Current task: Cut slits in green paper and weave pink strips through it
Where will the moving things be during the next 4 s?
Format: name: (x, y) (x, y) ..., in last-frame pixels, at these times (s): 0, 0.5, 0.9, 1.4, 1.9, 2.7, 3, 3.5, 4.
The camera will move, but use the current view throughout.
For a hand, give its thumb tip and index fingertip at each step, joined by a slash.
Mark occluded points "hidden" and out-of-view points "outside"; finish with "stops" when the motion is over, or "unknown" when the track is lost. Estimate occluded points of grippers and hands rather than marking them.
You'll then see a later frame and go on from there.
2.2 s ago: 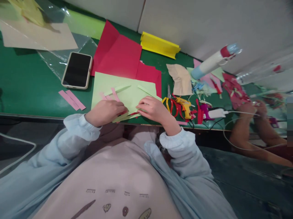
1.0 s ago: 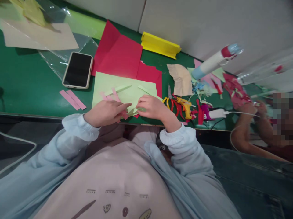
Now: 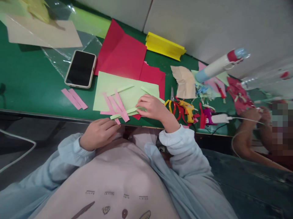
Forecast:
folded light green paper strip: (125, 113) (124, 113) (120, 108) (119, 107) (120, 107) (125, 119) stops
left hand: (115, 129)/(120, 128) (125, 130)/(132, 124) (125, 131)/(131, 125) (123, 128)/(131, 121) (116, 130)/(122, 126) (108, 122)/(115, 118) (111, 125)/(118, 120) (116, 125)/(116, 122) (116, 126)/(116, 123)
right hand: (137, 109)/(136, 109) (135, 109)/(134, 109) (132, 104)/(131, 104) (131, 103)/(130, 102) (132, 103)/(131, 103) (137, 112)/(136, 112) (139, 112)/(137, 113) (137, 110)/(135, 110) (136, 113)/(135, 112)

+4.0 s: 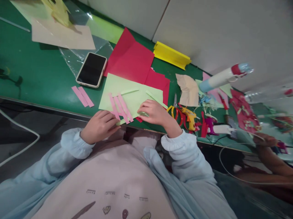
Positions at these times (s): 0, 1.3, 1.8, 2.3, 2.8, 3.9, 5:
folded light green paper strip: (128, 119) (128, 126) (126, 129) (127, 129) (125, 110) (127, 107) (130, 126)
left hand: (118, 126)/(118, 123) (119, 130)/(117, 129) (117, 133)/(119, 130) (118, 133)/(120, 128) (111, 110)/(116, 106) (113, 117)/(121, 111) (121, 125)/(119, 125)
right hand: (139, 115)/(138, 114) (135, 123)/(133, 123) (131, 132)/(133, 129) (133, 128)/(132, 131) (130, 111)/(125, 112) (129, 100)/(124, 100) (136, 126)/(135, 130)

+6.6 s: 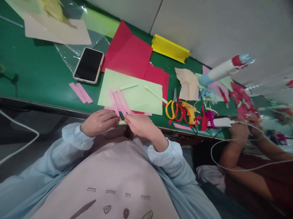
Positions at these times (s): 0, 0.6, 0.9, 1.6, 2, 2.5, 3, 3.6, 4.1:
left hand: (117, 122)/(121, 120) (116, 122)/(121, 120) (115, 121)/(120, 120) (115, 120)/(120, 118) (117, 122)/(119, 116) (118, 120)/(118, 118) (118, 120)/(119, 118) (112, 120)/(118, 119) (119, 113)/(123, 114)
right hand: (126, 120)/(127, 123) (126, 119)/(127, 122) (125, 118)/(125, 120) (126, 120)/(124, 121) (123, 117)/(124, 118) stops

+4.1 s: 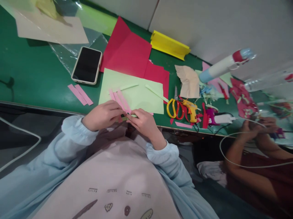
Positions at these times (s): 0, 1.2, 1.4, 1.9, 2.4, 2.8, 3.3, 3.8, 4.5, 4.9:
folded light green paper strip: (125, 118) (125, 121) (125, 127) (125, 119) stops
left hand: (121, 114)/(124, 115) (119, 120)/(121, 118) (119, 119)/(120, 117) (116, 118)/(120, 117) (118, 121)/(121, 116) (116, 114)/(123, 112) (122, 113)/(126, 114) (120, 111)/(125, 113) (122, 111)/(126, 111) (122, 110)/(124, 111)
right hand: (127, 120)/(125, 117) (126, 123)/(124, 119) (127, 129)/(124, 124) (127, 121)/(124, 117) (126, 118)/(124, 115) (126, 119)/(125, 115) (127, 121)/(128, 117) stops

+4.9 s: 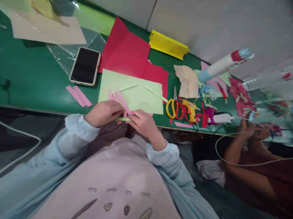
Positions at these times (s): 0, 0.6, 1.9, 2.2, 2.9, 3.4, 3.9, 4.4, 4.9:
left hand: (121, 111)/(123, 112) (120, 112)/(123, 114) (124, 111)/(127, 112) (124, 111)/(128, 111) stops
right hand: (126, 122)/(127, 118) (128, 116)/(128, 116) (129, 118)/(130, 116) (130, 120)/(130, 116) (129, 119)/(130, 115) (134, 119)/(133, 116) (134, 118)/(132, 116) (135, 119)/(131, 116) (140, 120)/(138, 117)

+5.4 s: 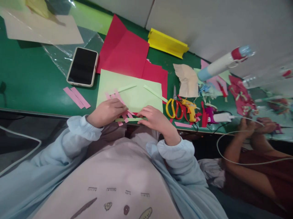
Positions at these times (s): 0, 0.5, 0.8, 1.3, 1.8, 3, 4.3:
left hand: (124, 111)/(127, 110) (126, 113)/(127, 110) (126, 112)/(127, 110) (126, 112)/(127, 111) (124, 113)/(128, 112) (125, 123)/(131, 120) (122, 114)/(127, 112)
right hand: (138, 122)/(138, 118) (137, 120)/(139, 121) (138, 117)/(137, 119) (135, 115)/(136, 117) (136, 113)/(135, 113) (137, 123)/(138, 120) (137, 119)/(137, 116)

